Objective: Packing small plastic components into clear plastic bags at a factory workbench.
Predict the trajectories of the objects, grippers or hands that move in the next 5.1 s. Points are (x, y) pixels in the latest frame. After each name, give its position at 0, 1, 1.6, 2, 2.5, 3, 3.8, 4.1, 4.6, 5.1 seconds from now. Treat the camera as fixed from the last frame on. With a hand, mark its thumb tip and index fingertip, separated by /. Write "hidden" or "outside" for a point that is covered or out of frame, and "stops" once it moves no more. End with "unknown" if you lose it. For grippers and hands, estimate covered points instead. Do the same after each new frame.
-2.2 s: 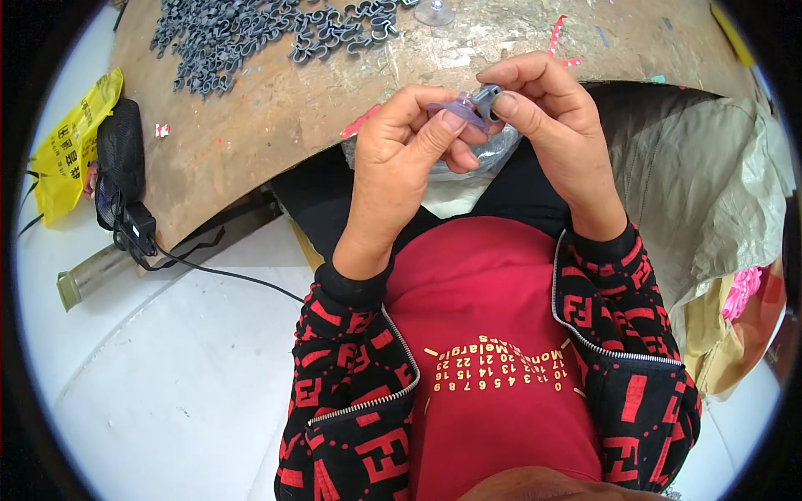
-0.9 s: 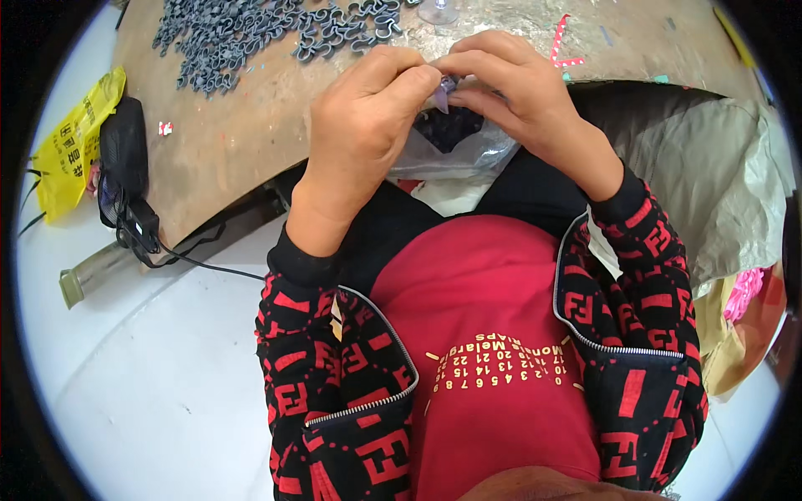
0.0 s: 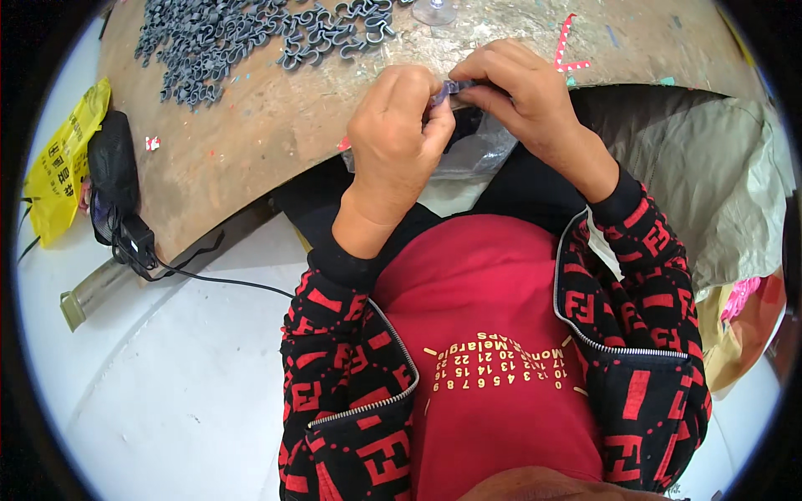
translucent purple suction cup: (441, 93) hidden (451, 94) (455, 122) (433, 85) (446, 78) (448, 91) hidden hidden hidden
gray plastic clip: (461, 85) hidden (471, 84) (476, 116) (450, 75) (454, 71) (464, 81) hidden hidden hidden
translucent purple suction cup: (435, 10) (435, 10) (435, 10) (435, 10) (435, 10) (435, 10) (435, 10) (431, 5) (441, 121) (451, 85)
left hand: (439, 102)/(433, 94) (445, 109)/(453, 96) (449, 106)/(442, 85) (446, 114)/(445, 101) (430, 89)/(437, 65) (435, 84)/(441, 67) (440, 110)/(439, 87) (436, 160)/(434, 132) (429, 122)/(428, 79) (415, 106)/(404, 85)
right hand: (470, 90)/(464, 73) (475, 96)/(466, 83) (481, 90)/(474, 68) (484, 135)/(468, 96) (465, 79)/(454, 56) (466, 73)/(458, 58) (475, 84)/(461, 55) (445, 7)/outside (449, 94)/(435, 95) (461, 73)/(448, 61)

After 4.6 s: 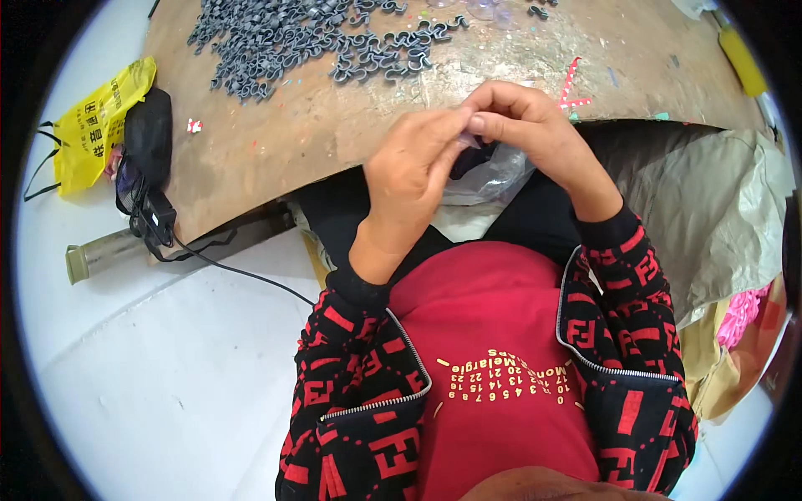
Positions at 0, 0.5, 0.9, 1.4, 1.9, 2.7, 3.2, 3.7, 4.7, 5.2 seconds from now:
translucent purple suction cup: (469, 137) (477, 110) (504, 97) (505, 96) (490, 121) (424, 138) (474, 140) (443, 143) (474, 153) (475, 158)
gray plastic clip: hidden hidden hidden (461, 85) (461, 89) (472, 100) (480, 106) (474, 138) (491, 156) (498, 147)
left hand: (457, 140)/(462, 100) (447, 126)/(439, 107) (426, 69)/(418, 60) (468, 99)/(456, 83) (480, 158)/(484, 108) (400, 133)/(414, 123) (462, 131)/(474, 124) (466, 145)/(453, 123) (469, 152)/(472, 138) (476, 160)/(481, 154)
right hand: (476, 116)/(464, 117) (486, 101)/(476, 91) (513, 91)/(503, 82) (516, 94)/(504, 80) (492, 126)/(499, 108) (467, 91)/(446, 81) (484, 120)/(476, 95) (490, 150)/(484, 131) (497, 169)/(488, 140) (508, 157)/(497, 133)

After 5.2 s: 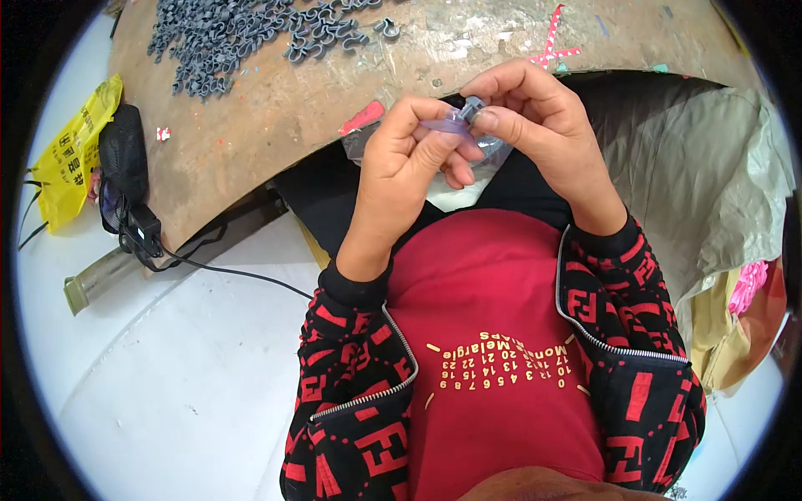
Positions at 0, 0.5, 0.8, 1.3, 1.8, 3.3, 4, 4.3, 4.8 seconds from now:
translucent purple suction cup: (446, 124) (447, 123) (452, 130) (450, 136) (428, 66) (453, 134) hidden hidden hidden
gray plastic clip: (471, 109) (473, 107) (470, 114) (459, 83) (448, 58) (468, 123) hidden hidden hidden
translucent purple suction cup: hidden hidden hidden hidden hidden hidden hidden (420, 103) (372, 131)
left hand: (449, 125)/(455, 118) (445, 124)/(453, 119) (444, 132)/(445, 125) (461, 144)/(463, 153) (434, 92)/(431, 55) (448, 149)/(444, 127) (460, 152)/(463, 115) (431, 119)/(413, 73) (405, 132)/(374, 143)
right hand: (485, 119)/(470, 93) (488, 116)/(471, 93) (481, 121)/(471, 95) (490, 143)/(478, 130) (456, 66)/(452, 47) (471, 64)/(453, 42) outside (440, 72)/(428, 43) (406, 16)/(399, 8)

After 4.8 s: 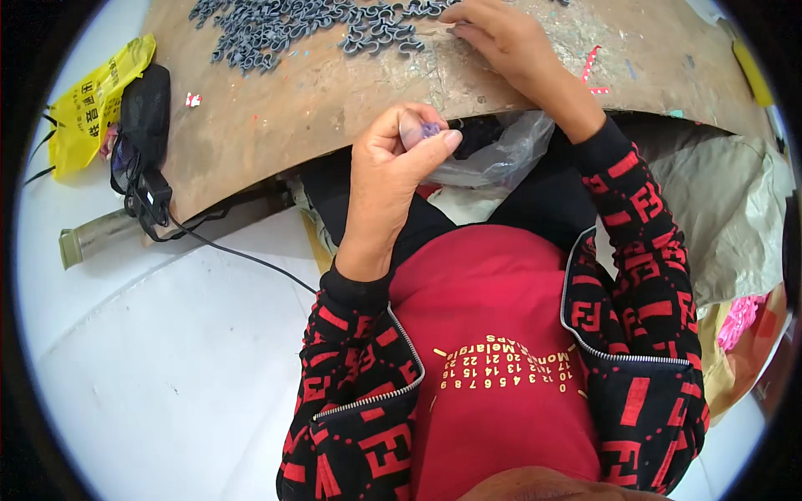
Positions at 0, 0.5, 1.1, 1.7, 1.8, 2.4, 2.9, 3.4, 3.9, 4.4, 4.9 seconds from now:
translucent purple suction cup: (421, 133) (468, 120) (477, 119) (485, 120) (484, 119) (495, 135) (500, 140) (495, 136) (486, 130) (490, 137) (496, 136)
gray plastic clip: hidden (492, 115) (492, 111) (513, 115) (521, 112) (514, 121) (514, 124) (514, 126) (506, 128) (514, 125) (514, 129)
left hand: (451, 139)/(421, 144) (481, 133)/(472, 131) (468, 124)/(473, 126) (473, 124)/(478, 105) (467, 120)/(479, 105) (469, 127)/(480, 124) (479, 131)/(491, 133) (492, 137)/(496, 136) (486, 133)/(484, 111) (473, 133)/(488, 142) (482, 133)/(495, 141)
right hand: (462, 32)/(458, 23) (503, 123)/(494, 105) (506, 115)/(504, 100) (520, 129)/(513, 114) (529, 124)/(520, 104) (524, 136)/(522, 110) (526, 134)/(525, 118) (528, 139)/(523, 122) (519, 136)/(516, 121) (525, 141)/(522, 119) (525, 143)/(523, 123)

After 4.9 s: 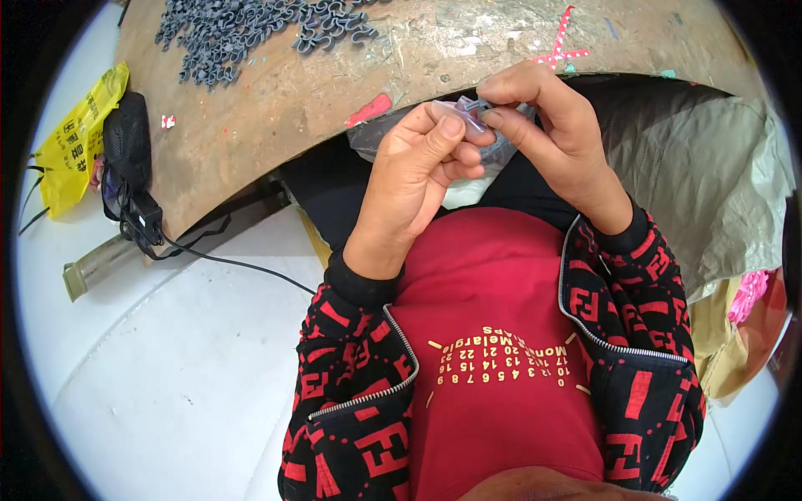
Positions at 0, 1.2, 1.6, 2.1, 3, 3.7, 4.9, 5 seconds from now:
translucent purple suction cup: (461, 115) (454, 123) (456, 133) (449, 98) (446, 105) (453, 114) (452, 134) (456, 135)
left hand: (444, 115)/(461, 121) (459, 128)/(468, 123) (450, 134)/(468, 134) (463, 116)/(451, 85) (448, 113)/(438, 98) (448, 119)/(447, 102) (450, 140)/(448, 135) (453, 138)/(452, 138)
right hand: (495, 119)/(488, 97) (491, 122)/(478, 105) (486, 135)/(479, 119) (497, 110)/(488, 87) (489, 111)/(485, 83) (495, 115)/(493, 91) (488, 136)/(479, 125) (489, 137)/(480, 128)

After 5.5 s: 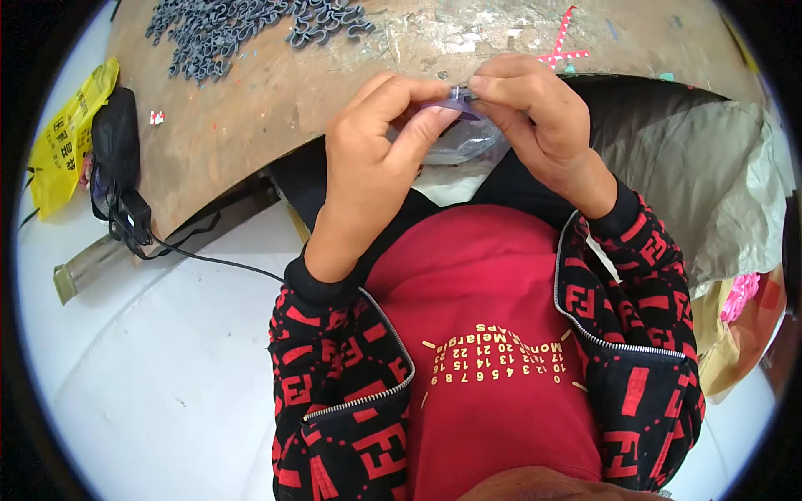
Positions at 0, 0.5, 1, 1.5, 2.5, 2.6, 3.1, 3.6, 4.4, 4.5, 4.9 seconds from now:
translucent purple suction cup: (454, 104) (453, 108) (458, 108) (467, 126) (436, 67) (429, 71) (426, 68) (424, 66) (435, 72) (445, 71) (430, 92)
gray plastic clip: (467, 93) (464, 93) (474, 98) (477, 113) (459, 62) (450, 63) (442, 63) (445, 57) (445, 68) (445, 70) (445, 81)
left hand: (443, 118)/(442, 103) (447, 108)/(454, 97) (462, 125)/(450, 92) (446, 126)/(452, 112) (439, 85)/(437, 42) (433, 82)/(430, 46) (427, 72)/(422, 59) (424, 71)/(418, 57) (428, 81)/(428, 69) (431, 80)/(431, 68) (435, 113)/(429, 93)
right hand: (479, 104)/(475, 89) (482, 102)/(478, 84) (489, 106)/(467, 87) (495, 104)/(456, 93) (463, 65)/(459, 54) (454, 70)/(455, 51) (453, 69)/(459, 55) (450, 66)/(451, 51) (460, 68)/(449, 52) (461, 72)/(450, 54) (458, 66)/(443, 43)

